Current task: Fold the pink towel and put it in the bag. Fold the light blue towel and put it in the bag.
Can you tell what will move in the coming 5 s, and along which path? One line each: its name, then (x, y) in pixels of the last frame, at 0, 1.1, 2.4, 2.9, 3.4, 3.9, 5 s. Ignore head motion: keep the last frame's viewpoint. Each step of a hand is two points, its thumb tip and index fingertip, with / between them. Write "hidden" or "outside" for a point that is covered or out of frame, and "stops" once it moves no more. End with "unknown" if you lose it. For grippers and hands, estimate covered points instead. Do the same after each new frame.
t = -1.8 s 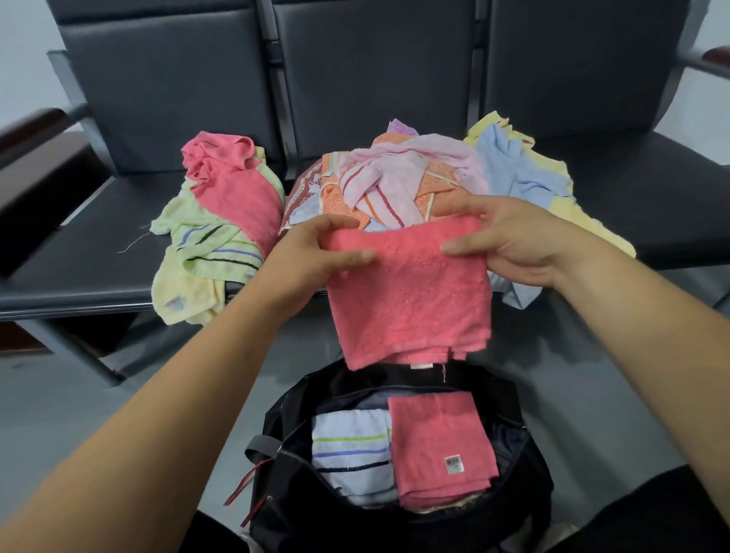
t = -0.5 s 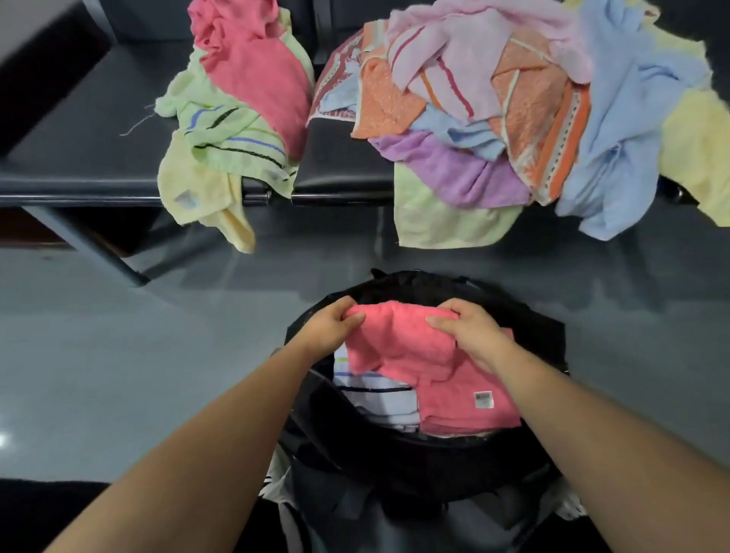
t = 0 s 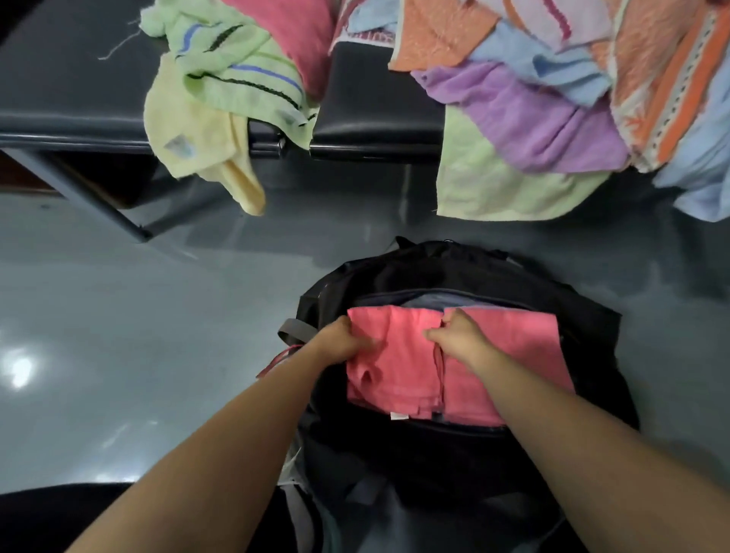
light blue towel: (705, 160) (705, 160) (705, 160) outside outside (603, 196) (527, 265)
left hand: (384, 339)/(366, 340) (359, 418)/(350, 423) (529, 90)/(559, 13) (596, 37)/(578, 43) (665, 43)/(693, 49) outside/(559, 95) (556, 145)/(565, 135)
right hand: (422, 336)/(433, 333) (371, 401)/(373, 406) outside outside outside/(713, 95) (698, 16)/(649, 20) (590, 201)/(594, 168)

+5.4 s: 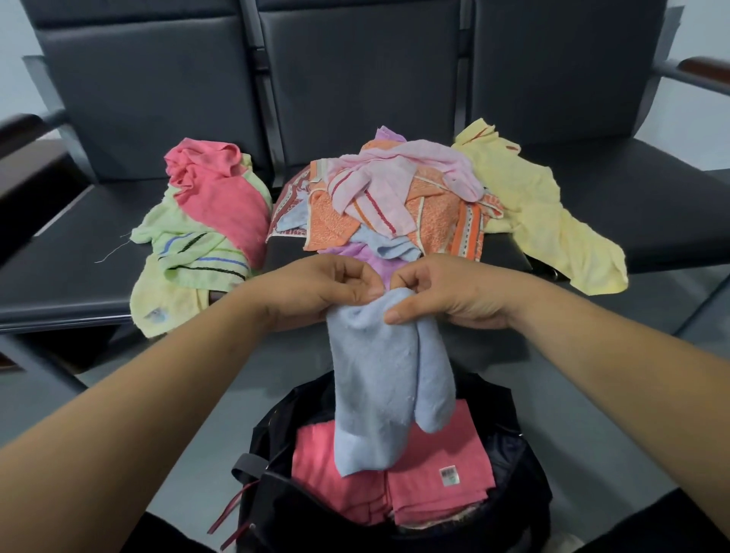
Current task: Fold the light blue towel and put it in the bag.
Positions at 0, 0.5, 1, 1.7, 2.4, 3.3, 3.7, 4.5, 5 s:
light blue towel: (386, 376) (378, 363) (395, 350) (395, 359) (373, 323) (373, 350) (365, 358) (385, 333) (380, 220)
left hand: (382, 300)/(380, 302) (351, 338)/(356, 315) (379, 266)/(364, 275) (413, 248)/(405, 267) (255, 238)/(260, 250) (359, 253)/(363, 255) (379, 254)/(365, 251) (336, 274)/(309, 279) outside/(271, 7)
right hand: (383, 325)/(395, 318) (445, 330)/(458, 326) (422, 312)/(421, 307) (413, 302)/(426, 301) (485, 229)/(487, 238) (406, 263)/(393, 267) (369, 279)/(379, 291) (437, 255)/(454, 251) (474, 11)/outside

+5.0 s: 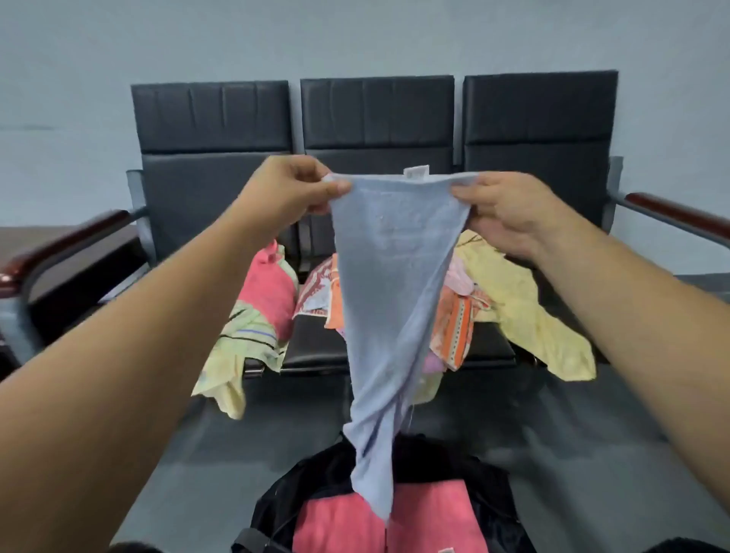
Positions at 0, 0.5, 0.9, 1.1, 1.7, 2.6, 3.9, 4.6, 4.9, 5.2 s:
light blue towel: (390, 308) (413, 288) (402, 342) (400, 325) (399, 354) (420, 360) (399, 355) (405, 339) stops
left hand: (350, 187)/(336, 194) (346, 139)/(335, 149) (375, 179)/(371, 184) (401, 299)/(407, 301) (374, 279)/(402, 282) (382, 301)/(393, 300) (357, 296)/(361, 298) (359, 288)/(362, 292) (357, 292)/(355, 297) (363, 284)/(362, 285)
right hand: (447, 196)/(440, 187) (466, 120)/(464, 119) (395, 208)/(390, 205) (410, 172)/(395, 171) (422, 276)/(409, 279) (435, 320)/(425, 312) (437, 292)/(431, 287) (446, 279)/(437, 275) (448, 284)/(446, 281) (450, 277)/(446, 274)

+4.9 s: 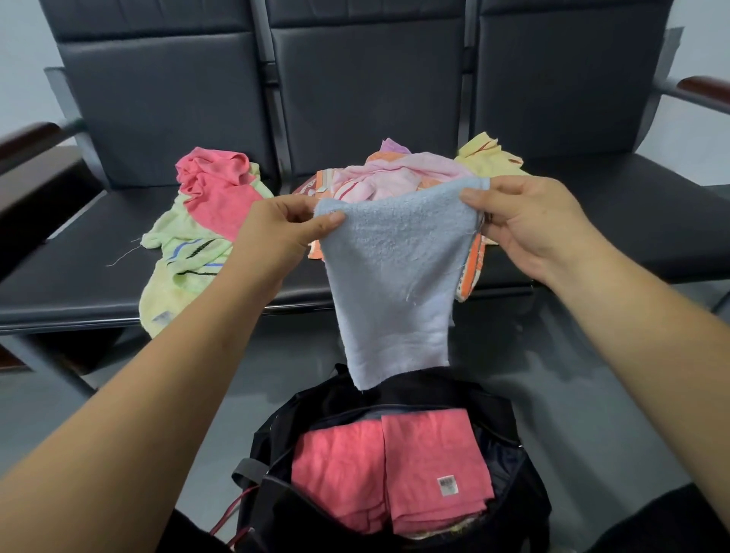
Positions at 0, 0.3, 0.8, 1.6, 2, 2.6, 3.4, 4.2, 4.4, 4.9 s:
light blue towel: (396, 279) (400, 276) (405, 279) (405, 269) (399, 286) (405, 283) (404, 276) (416, 284) (422, 293) (449, 417)
left hand: (339, 213)/(337, 221) (345, 201)/(345, 203) (350, 199)/(344, 208) (330, 193)/(336, 178) (337, 217)/(332, 209) (368, 244)/(368, 247) (367, 236)/(360, 231) (374, 253)/(360, 248) (379, 261)/(362, 268) (411, 387)/(396, 391)
right hand: (463, 198)/(459, 195) (465, 188)/(460, 185) (479, 176)/(464, 190) (471, 180)/(468, 169) (437, 233)/(447, 167) (436, 242)/(434, 237) (444, 233)/(443, 220) (461, 235)/(456, 229) (468, 254)/(463, 249) (476, 376)/(477, 378)

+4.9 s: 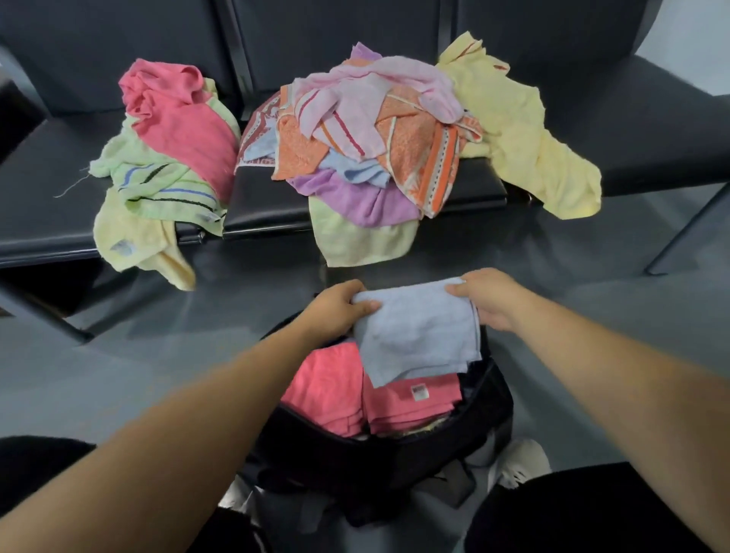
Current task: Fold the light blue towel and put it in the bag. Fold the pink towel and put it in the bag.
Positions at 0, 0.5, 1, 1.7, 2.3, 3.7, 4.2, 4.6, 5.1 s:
light blue towel: (417, 331) (408, 359) (407, 360) (414, 359) stops
pale pink striped towel: (363, 103) (363, 103) (363, 103) (363, 103) (361, 98) (332, 198) (365, 190) (365, 194) (362, 57)
left hand: (379, 303)/(365, 308) (381, 345)/(363, 350) (356, 360)/(352, 360) (353, 185)/(345, 156) (364, 146)/(361, 156) (334, 170)/(330, 180) (309, 215)/(306, 218) (291, 172)/(280, 193) outside
right hand: (445, 292)/(446, 294) (424, 340)/(438, 343) (448, 348)/(449, 348) (446, 168)/(452, 173) (413, 163)/(426, 178) (366, 53)/(360, 79) (438, 102)/(449, 140) (413, 164)/(425, 166) outside

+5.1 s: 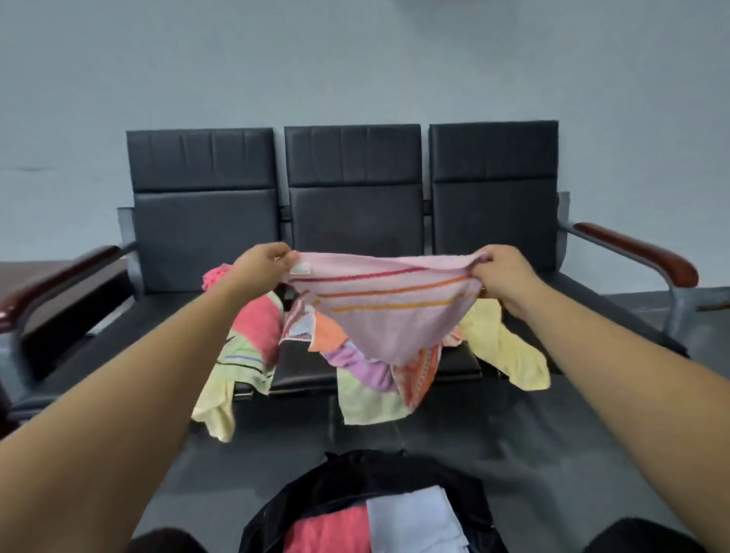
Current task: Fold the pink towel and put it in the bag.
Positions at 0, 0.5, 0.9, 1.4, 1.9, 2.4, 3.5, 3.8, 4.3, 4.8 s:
pale pink striped towel: (386, 299) (390, 274) (375, 338) (374, 336) (370, 353) (376, 357) (362, 364) (372, 378) (366, 379) (374, 370)
left hand: (296, 256)/(286, 275) (258, 76)/(254, 111) (259, 157)/(260, 168) (349, 176)/(345, 184) (346, 252)/(338, 262) (325, 194)/(313, 211) (366, 277)/(373, 267) (372, 357)/(377, 352) (356, 309)/(370, 313) (372, 366)/(376, 370)
right hand: (474, 273)/(461, 270) (502, 95)/(495, 100) (487, 151)/(485, 164) (427, 168)/(412, 173) (384, 181)/(390, 195) (429, 197)/(427, 197) (378, 228)/(374, 234) (396, 249)/(396, 252) (382, 333)/(368, 344) (386, 310)/(377, 307)

